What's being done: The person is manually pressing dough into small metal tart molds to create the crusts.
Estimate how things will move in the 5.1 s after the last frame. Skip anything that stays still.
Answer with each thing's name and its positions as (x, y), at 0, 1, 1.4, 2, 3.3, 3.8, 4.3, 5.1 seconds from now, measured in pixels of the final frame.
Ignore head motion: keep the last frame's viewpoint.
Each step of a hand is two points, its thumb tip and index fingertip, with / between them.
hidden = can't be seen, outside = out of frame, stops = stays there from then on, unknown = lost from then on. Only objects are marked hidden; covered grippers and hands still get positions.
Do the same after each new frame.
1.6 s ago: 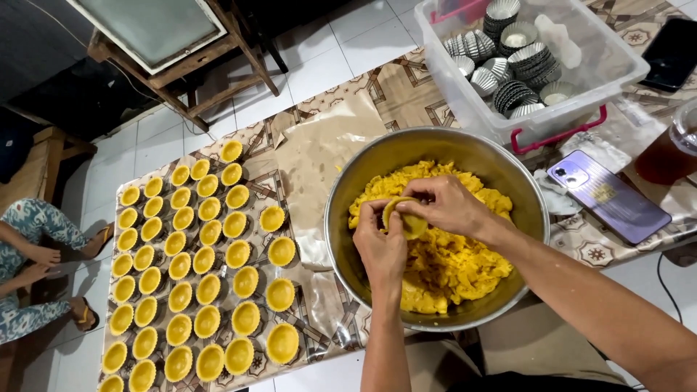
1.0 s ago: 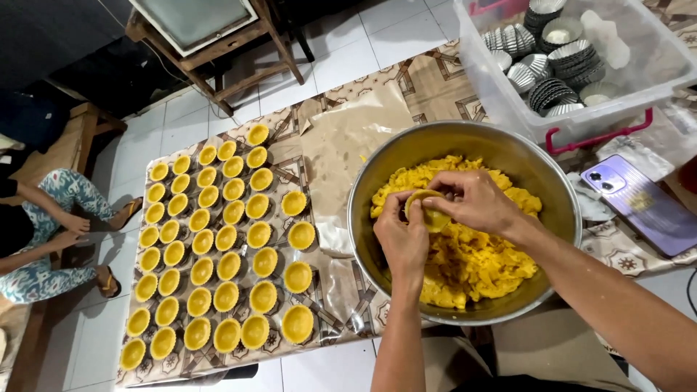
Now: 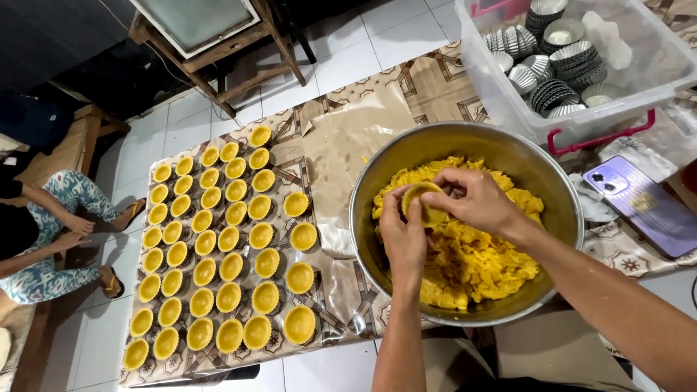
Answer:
small metal tart mold lined with yellow dough: (425, 205) (430, 210) (414, 202) (410, 203) (426, 209) (432, 208) (428, 209) (438, 199)
left hand: (411, 198)/(415, 186) (405, 188)/(427, 198) (391, 189)/(408, 187) (388, 191)/(401, 188) (412, 202)/(417, 198) (416, 197)/(422, 195) (415, 201)/(417, 200) (400, 206)/(405, 195)
right hand: (425, 198)/(429, 199) (441, 183)/(443, 198) (427, 196)/(421, 187) (430, 192)/(432, 200) (425, 202)/(426, 199) (430, 196)/(428, 199) (425, 202)/(424, 198) (445, 186)/(440, 187)

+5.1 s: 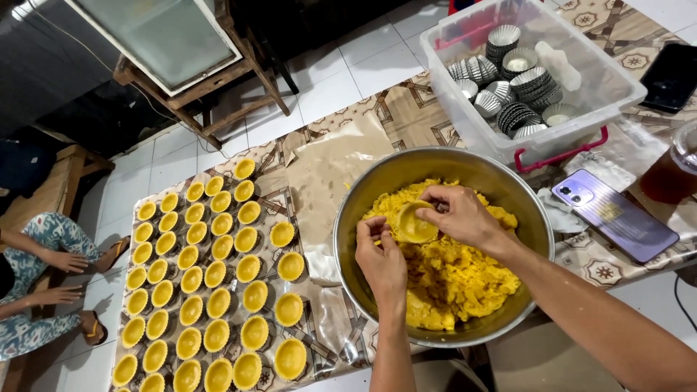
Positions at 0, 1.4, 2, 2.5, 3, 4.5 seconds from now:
small metal tart mold lined with yellow dough: (417, 222) (417, 222) (418, 222) (414, 231) stops
left hand: (381, 232)/(385, 221) (391, 244)/(394, 222) (389, 231)/(397, 221) (404, 226)/(406, 211) (400, 229)/(405, 219) (397, 226)/(400, 216)
right hand: (422, 210)/(418, 211) (423, 211)/(417, 210) (422, 210)/(417, 209) (412, 221)/(407, 220) stops

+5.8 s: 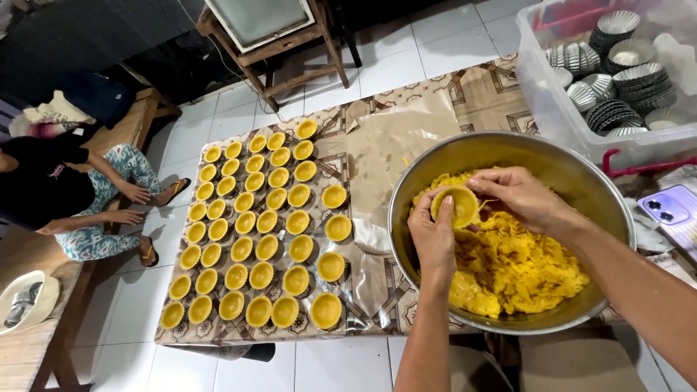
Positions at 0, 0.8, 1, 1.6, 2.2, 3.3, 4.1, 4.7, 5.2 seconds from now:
left hand: (441, 199)/(446, 189) (460, 201)/(440, 185) (447, 199)/(451, 186) (446, 212)/(449, 206) (443, 212)/(441, 195) (447, 205)/(450, 201) (447, 210)/(451, 193) (448, 208)/(454, 193) (448, 200)/(453, 194)
right hand: (469, 186)/(464, 195) (463, 203)/(462, 195) (462, 199)/(461, 194) (456, 197)/(455, 197) (455, 205)/(459, 201) (457, 202)/(454, 202) (462, 207)/(461, 205) (456, 200)/(455, 202) (462, 196)/(460, 201)

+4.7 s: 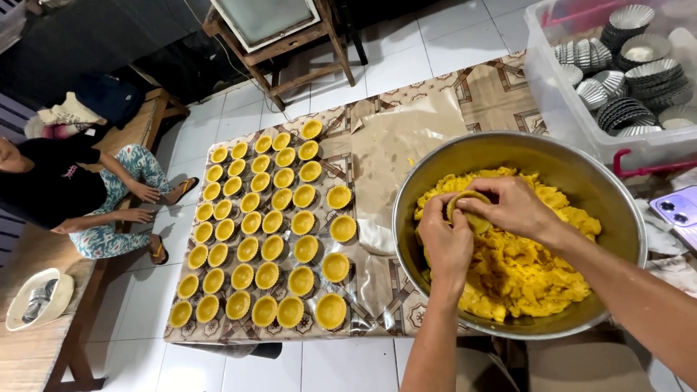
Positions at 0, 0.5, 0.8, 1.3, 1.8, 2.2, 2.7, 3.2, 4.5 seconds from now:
small metal tart mold lined with yellow dough: (469, 211) (469, 212) (468, 215) (464, 212) (455, 216) (464, 224) (459, 215) (451, 217) (465, 209)
left hand: (453, 210)/(460, 194) (453, 202)/(458, 195) (453, 203)/(458, 198) (450, 201)/(453, 195) (426, 192)/(442, 194) (426, 193)/(443, 190) (430, 189)/(446, 186) (423, 190)/(455, 197) (458, 210)/(459, 192)
right hand: (462, 201)/(460, 203) (467, 197)/(466, 203) (467, 196)/(465, 202) (464, 199)/(465, 203) (461, 223)/(460, 209) (473, 213)/(471, 207) (476, 201)/(473, 199) (469, 195)/(472, 203) (456, 204)/(457, 197)

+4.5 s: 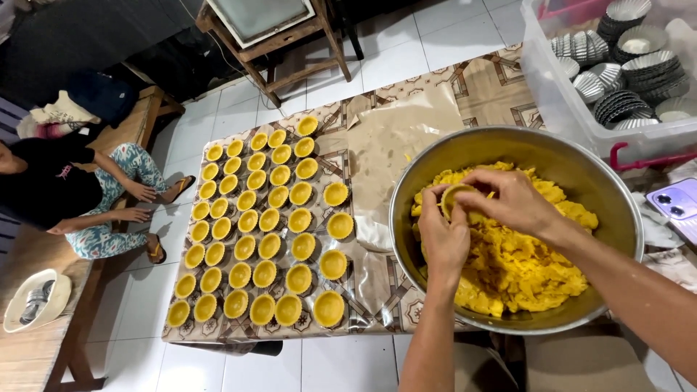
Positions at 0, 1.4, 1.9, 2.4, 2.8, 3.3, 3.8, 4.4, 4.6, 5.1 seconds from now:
left hand: (455, 205)/(456, 187) (453, 208)/(454, 193) (450, 207)/(453, 197) (445, 200)/(447, 197) (448, 198)/(452, 198) (448, 202)/(452, 199) (452, 204)/(455, 195) (447, 200)/(451, 192) (450, 201)/(451, 193) (443, 200)/(446, 196)
right hand: (454, 199)/(454, 192) (459, 196)/(456, 195) (458, 196)/(458, 199) (462, 203)/(456, 199) (460, 197)/(458, 201) (459, 195)/(458, 199) (456, 193)/(457, 202) (463, 199)/(465, 204) (464, 201)/(463, 204) (458, 205)/(455, 207)

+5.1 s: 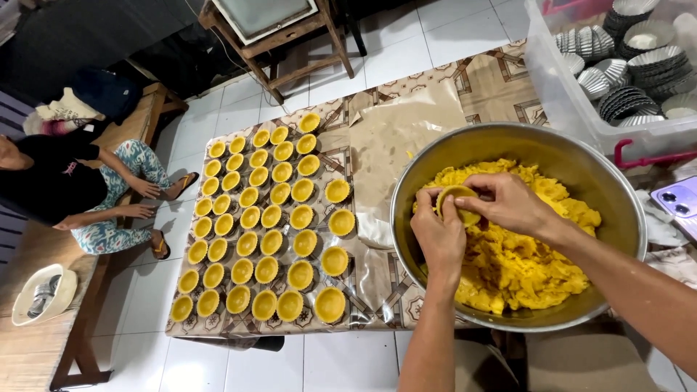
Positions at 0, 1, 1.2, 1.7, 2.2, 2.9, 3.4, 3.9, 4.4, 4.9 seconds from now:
left hand: (444, 197)/(447, 194) (446, 200)/(453, 190) (449, 200)/(457, 188) (453, 194)/(451, 182) (419, 186)/(439, 189) (413, 187)/(450, 189) (472, 199)/(456, 182) (458, 205)/(460, 191) (448, 195)/(440, 181) (453, 200)/(457, 193)
right hand: (460, 203)/(457, 204) (461, 202)/(459, 202) (464, 194)/(463, 201) (462, 191)/(460, 196) (455, 207)/(449, 186) (469, 179)/(473, 199) (464, 189)/(460, 184) (461, 194)/(460, 191) stops

